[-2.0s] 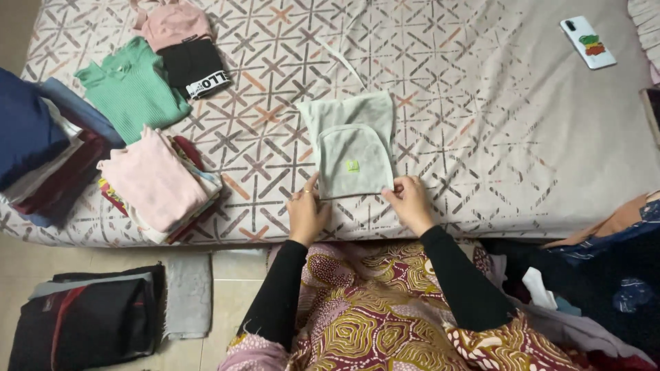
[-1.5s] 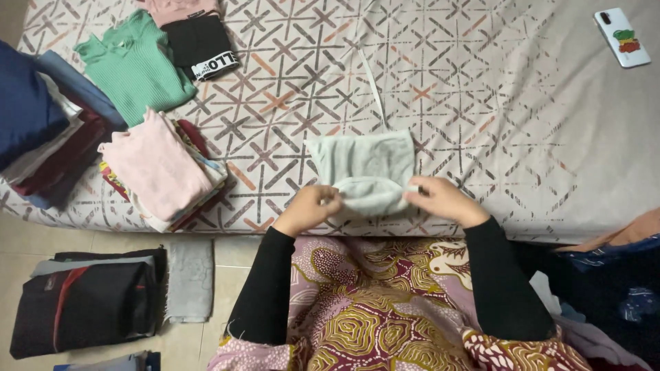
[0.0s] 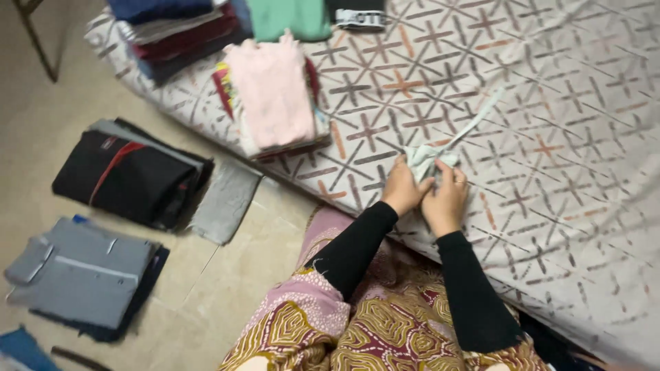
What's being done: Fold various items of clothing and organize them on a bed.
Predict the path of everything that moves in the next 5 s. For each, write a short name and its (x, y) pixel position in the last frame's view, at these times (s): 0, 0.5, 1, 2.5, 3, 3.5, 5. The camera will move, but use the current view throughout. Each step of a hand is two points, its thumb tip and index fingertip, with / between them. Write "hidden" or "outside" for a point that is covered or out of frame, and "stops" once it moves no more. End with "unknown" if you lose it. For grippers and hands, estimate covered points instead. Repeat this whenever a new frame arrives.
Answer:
pale green baby cloth with tie string: (427, 165) (238, 227) (214, 206) hidden (206, 226) stops
white tank top: hidden hidden hidden outside outside (538, 340) (568, 338)
left hand: (429, 179)/(407, 159) (247, 229)/(246, 216) (230, 225)/(221, 231) outside outside/(581, 329) (476, 242)/(484, 233) (455, 237)/(458, 239)
right hand: (428, 183)/(437, 162) (273, 217)/(265, 201) (256, 213)/(250, 202) outside outside outside/(634, 361) outside

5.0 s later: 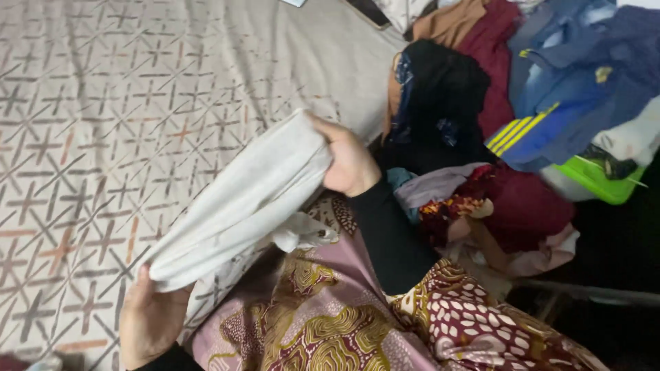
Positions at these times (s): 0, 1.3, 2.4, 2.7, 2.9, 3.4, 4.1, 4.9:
white tank top: (247, 201) (144, 145) (200, 183) (249, 222) (277, 220) (254, 233) (174, 184) (159, 190)
left hand: (155, 266)/(172, 254) (66, 146)/(81, 122) (191, 203)/(180, 192) (230, 230)/(217, 216) (241, 236)/(241, 220) (159, 257)/(174, 228) (162, 255)/(150, 250) outside
right hand: (310, 116)/(286, 123) (195, 134)/(186, 120) (239, 179)/(216, 167) (275, 215)/(256, 210) (299, 202)/(280, 203) (304, 213)/(277, 200) (230, 137)/(226, 136) (248, 38)/(241, 35)

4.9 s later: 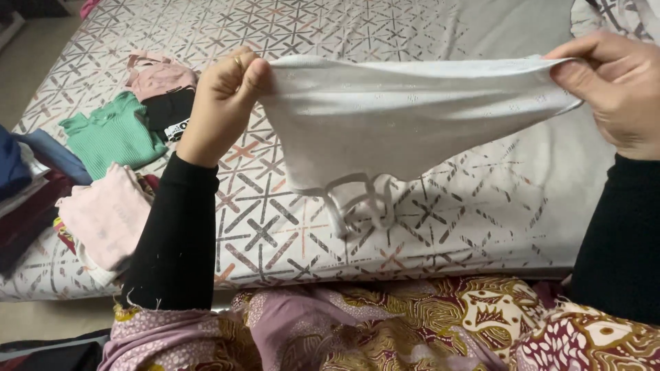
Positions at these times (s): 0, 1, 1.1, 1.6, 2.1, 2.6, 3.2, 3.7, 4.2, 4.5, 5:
white tank top: (387, 124) (402, 32) (385, 43) (375, 218) (366, 222) (375, 224) (376, 217) (373, 220) (374, 217) stops
right hand: (564, 61)/(555, 58) (546, 29)/(553, 23) (512, 69)/(523, 58) (471, 282)/(473, 282) (388, 195)/(394, 173) (380, 139)/(390, 146) (395, 111)/(378, 118) (390, 133)/(396, 131) (402, 126)/(397, 121) (399, 122)/(393, 112) (409, 117)/(403, 123)

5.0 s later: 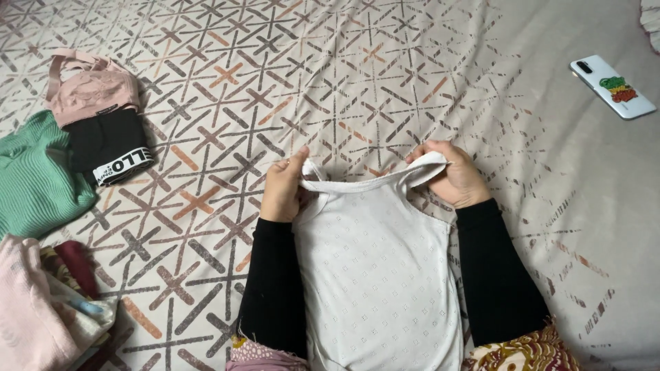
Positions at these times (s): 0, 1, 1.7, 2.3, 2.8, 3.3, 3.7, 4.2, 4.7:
white tank top: (379, 273) (381, 275) (382, 274) (381, 285) (381, 285) (370, 302) (364, 272) (355, 235) (361, 250)
left hand: (302, 148)/(307, 168) (304, 153)/(292, 132) (303, 154)/(295, 136) (345, 170)/(321, 131) (351, 257)/(328, 222) (270, 254)/(266, 258) (187, 182)/(161, 155) (269, 280)/(268, 273) (274, 331)/(273, 319)
right hand: (430, 144)/(422, 151) (423, 155)/(421, 149) (440, 144)/(432, 137) (424, 151)/(424, 137) (399, 255)/(403, 219) (453, 279)/(459, 262) (541, 186)/(516, 190) (456, 260)/(459, 267) (464, 316)/(445, 296)

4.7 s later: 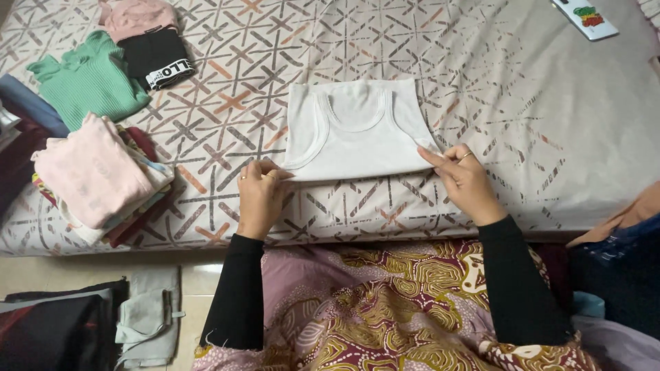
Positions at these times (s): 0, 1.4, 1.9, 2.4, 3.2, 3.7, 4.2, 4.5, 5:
white tank top: (358, 132) (349, 129) (362, 156) (360, 159) (302, 199) outside outside outside hidden
left hand: (288, 185)/(288, 174) (303, 91)/(343, 102) (327, 154)/(359, 176) (360, 167)/(339, 142) (291, 192)/(313, 184) outside outside (288, 270)/(283, 260) (587, 329)/(611, 317)
right hand: (438, 172)/(423, 151) (344, 166)/(336, 161) (359, 208)/(364, 193) (353, 135)/(351, 112) (331, 179)/(330, 142) (210, 337)/(197, 333) outside (296, 273)/(286, 261) (597, 334)/(605, 324)

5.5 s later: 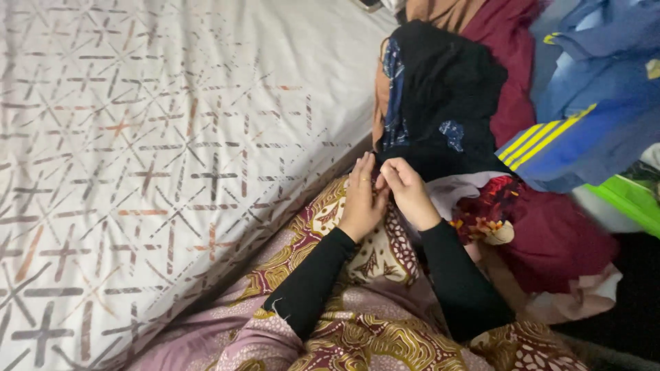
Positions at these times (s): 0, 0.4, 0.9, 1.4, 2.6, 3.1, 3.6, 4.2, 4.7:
teal patterned underwear: (406, 177) (406, 177) (348, 183) (236, 193) (44, 231) (167, 231) (30, 243) (179, 267) (157, 231)
left hand: (383, 191)/(370, 156) (351, 185)/(351, 171) (311, 193)/(311, 178) (255, 220)/(220, 197) (39, 282)/(10, 263) (117, 227)/(96, 227) outside (175, 343)/(158, 339) (97, 256)/(86, 254)
right hand: (386, 167)/(384, 169) (408, 180)/(410, 173) (420, 168)/(426, 158) (258, 189)/(244, 176) (178, 215)/(154, 207) (151, 181)/(127, 163) (93, 156)/(103, 144) (262, 251)/(258, 239) (172, 173)/(175, 170)

